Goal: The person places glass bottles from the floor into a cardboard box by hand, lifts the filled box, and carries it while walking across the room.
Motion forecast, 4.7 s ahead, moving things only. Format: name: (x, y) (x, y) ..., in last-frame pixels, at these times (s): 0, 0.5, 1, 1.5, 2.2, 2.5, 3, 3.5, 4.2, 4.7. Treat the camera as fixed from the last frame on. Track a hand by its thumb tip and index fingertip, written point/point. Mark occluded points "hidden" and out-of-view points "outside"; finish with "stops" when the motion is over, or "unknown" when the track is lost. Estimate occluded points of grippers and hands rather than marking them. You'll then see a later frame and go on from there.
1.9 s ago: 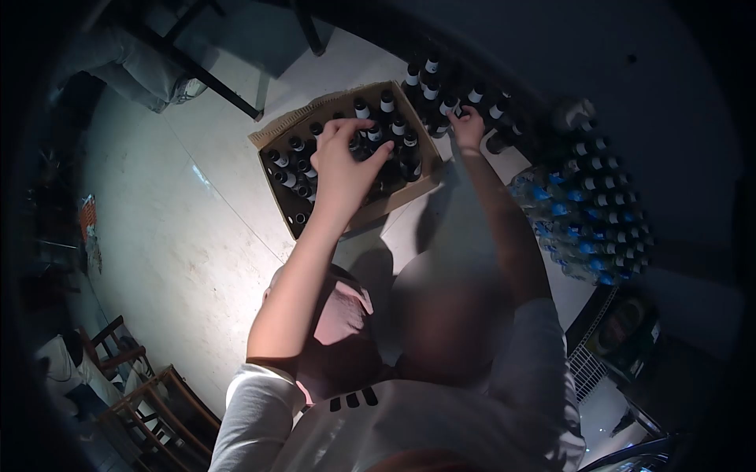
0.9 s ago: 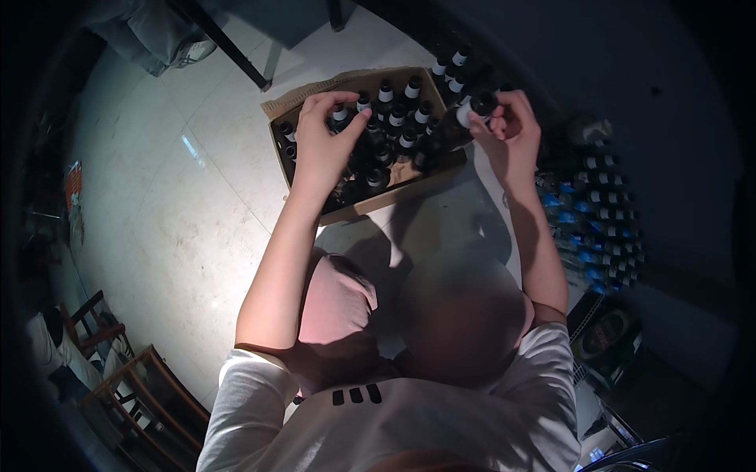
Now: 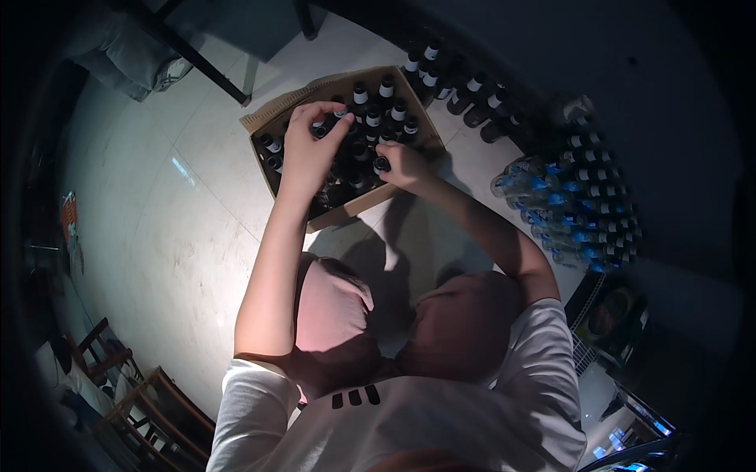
dark glass bottle with white neck label: (499, 129) (499, 129) (503, 129) (503, 128) (422, 135) (404, 154) (400, 154) (397, 159) (403, 151) (323, 143)
left hand: (350, 119)/(341, 110) (425, 139)/(418, 121) (439, 138)/(433, 124) (421, 131)/(415, 118) (384, 114)/(375, 102) (379, 113)/(370, 100) (322, 145)/(317, 132) (301, 190)/(291, 168) (293, 191)/(286, 174) (292, 189)/(278, 165)
right hand: (382, 173)/(379, 154) (445, 131)/(457, 122) (506, 117)/(520, 123) (511, 118)/(521, 120) (430, 133)/(440, 117) (407, 155)/(412, 142) (405, 156)/(409, 144) (403, 162)/(405, 152) (407, 152)/(411, 140) (332, 137)/(332, 117)

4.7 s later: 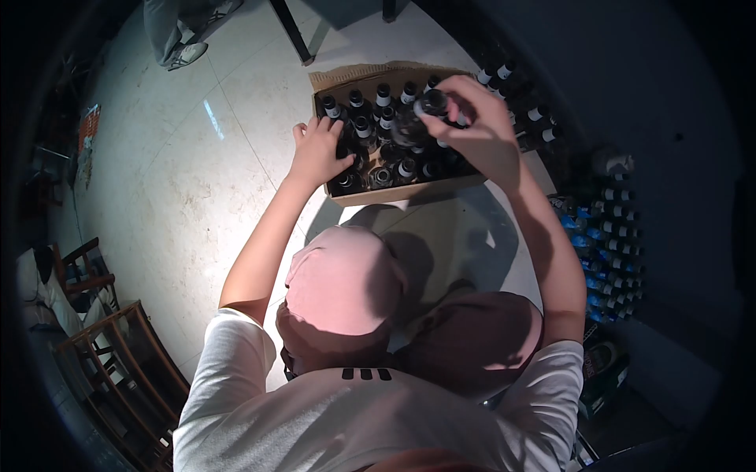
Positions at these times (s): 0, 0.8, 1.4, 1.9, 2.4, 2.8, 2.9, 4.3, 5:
dark glass bottle with white neck label: (417, 122) (373, 142) stops
left hand: (347, 157)/(340, 129) (374, 152)/(369, 134) (374, 153)/(368, 135) stops
right hand: (428, 118)/(434, 100) (418, 126)/(422, 102) (479, 139)/(474, 116) (464, 142)/(477, 129) (455, 148)/(465, 130) (461, 154)/(470, 138) (467, 158)/(470, 143) (452, 143)/(458, 122) (426, 143)/(428, 127)

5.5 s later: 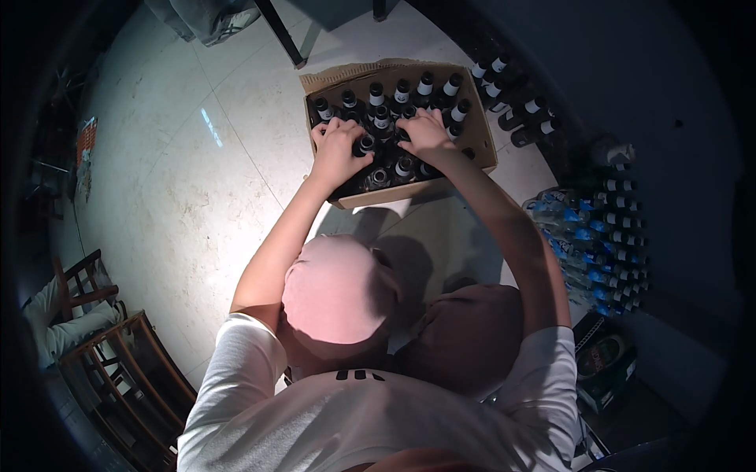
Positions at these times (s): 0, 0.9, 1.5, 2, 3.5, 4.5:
dark glass bottle with white neck label: (489, 93) (489, 93) (489, 93) (489, 93) (491, 97) (503, 114)
left hand: (368, 157)/(361, 139) (372, 160)/(369, 135) (438, 146)/(430, 117) (431, 156)/(422, 129) (409, 134)/(404, 116) (408, 136)/(404, 119)
right hand: (403, 147)/(400, 127) (444, 108)/(453, 88) (456, 158)/(465, 148) (445, 159)/(462, 151) (492, 89)/(506, 85) (510, 105)/(519, 94)

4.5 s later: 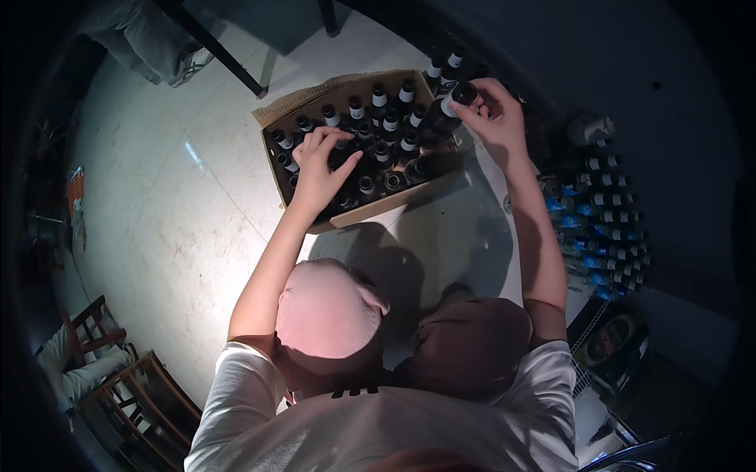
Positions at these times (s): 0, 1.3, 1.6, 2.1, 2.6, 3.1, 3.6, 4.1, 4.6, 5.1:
cardboard box of bottles: (359, 149) (359, 149) (359, 149) (359, 149) (359, 149) (359, 149) (359, 149) (356, 158) (358, 169) (356, 167)
dark glass bottle with white neck label: (393, 182) (393, 182) (393, 182) (393, 182) (393, 182) (393, 182) (393, 182) (386, 196) (385, 208) (387, 207)
dark glass bottle with white neck label: hidden hidden hidden hidden hidden hidden (333, 176) (328, 182) (325, 194) (324, 193)
dark glass bottle with white neck label: (446, 116) (430, 146) (434, 145) (477, 90) (457, 108) stops
right hand: (453, 104)/(463, 90) (429, 143)/(438, 136) (438, 136)/(445, 125) (485, 83)/(497, 75) (456, 102)/(465, 94) (456, 105)/(474, 93) (434, 117)/(442, 115) (440, 138)/(442, 132) (438, 138)/(437, 121) (435, 147)/(437, 137)

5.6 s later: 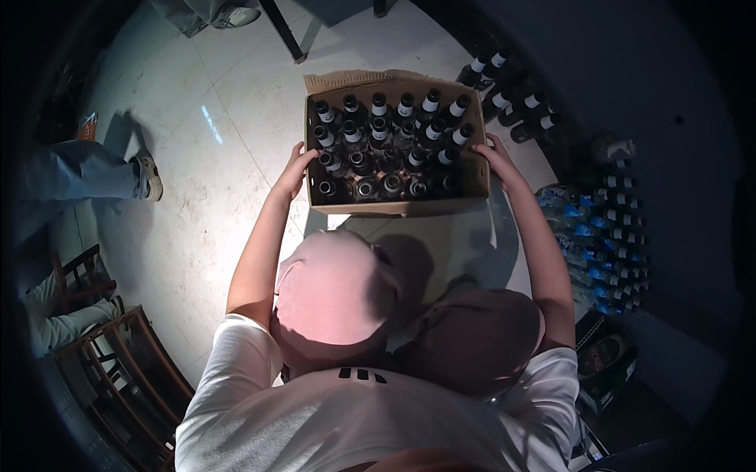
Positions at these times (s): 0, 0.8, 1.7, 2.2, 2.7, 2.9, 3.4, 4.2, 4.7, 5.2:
dark glass bottle with white neck label: (418, 186) (418, 186) (418, 186) (418, 186) (418, 186) (418, 186) (417, 188) (427, 209) hidden hidden
dark glass bottle with white neck label: (360, 162) (360, 162) (360, 162) (360, 162) (360, 162) (360, 162) (362, 160) (341, 157) hidden hidden
left hand: (315, 152)/(305, 141) (296, 143)/(260, 145) (282, 149)/(300, 152) (300, 148)/(277, 138) (314, 153)/(313, 150) (314, 155)/(310, 152) (308, 152)/(302, 153) (258, 152)/(254, 157) unknown
right hand: (475, 144)/(481, 136) (494, 137)/(475, 144) (512, 147)/(498, 144) (503, 128)/(518, 126) (472, 146)/(480, 144) (470, 142)/(483, 144) (478, 150)/(484, 150) (518, 147)/(528, 162) unknown

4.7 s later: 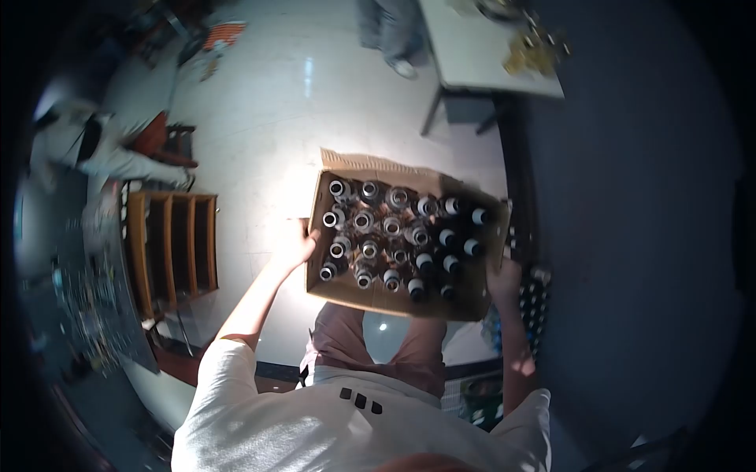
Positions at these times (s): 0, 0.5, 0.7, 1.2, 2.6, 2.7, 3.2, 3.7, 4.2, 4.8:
cardboard box of bottles: (404, 240) (276, 294) (229, 309) (179, 364) (207, 469) (203, 468) (184, 467) (169, 465) (160, 462) (161, 469)
dark glass bottle with white neck label: (416, 288) (334, 316) (283, 318) (194, 333) (207, 456) (202, 454) (182, 457) (167, 455) (159, 454) (157, 461)
dark glass bottle with white neck label: (369, 250) (269, 318) (236, 333) (200, 376) outside (214, 471) (193, 469) (176, 467) (166, 464) (165, 470)
left hand: (309, 232)/(305, 228) (231, 327)/(231, 328) (211, 356)/(213, 354) (212, 413)/(217, 415) outside outside outside outside outside outside
right hand: (486, 257)/(489, 262) (365, 245)/(375, 239) (274, 244)/(282, 235) (159, 293)/(158, 285) (181, 445)/(179, 441) (177, 444)/(175, 440) (163, 447)/(162, 444) (152, 448)/(151, 445) (145, 447)/(145, 445) (148, 457)/(148, 456)

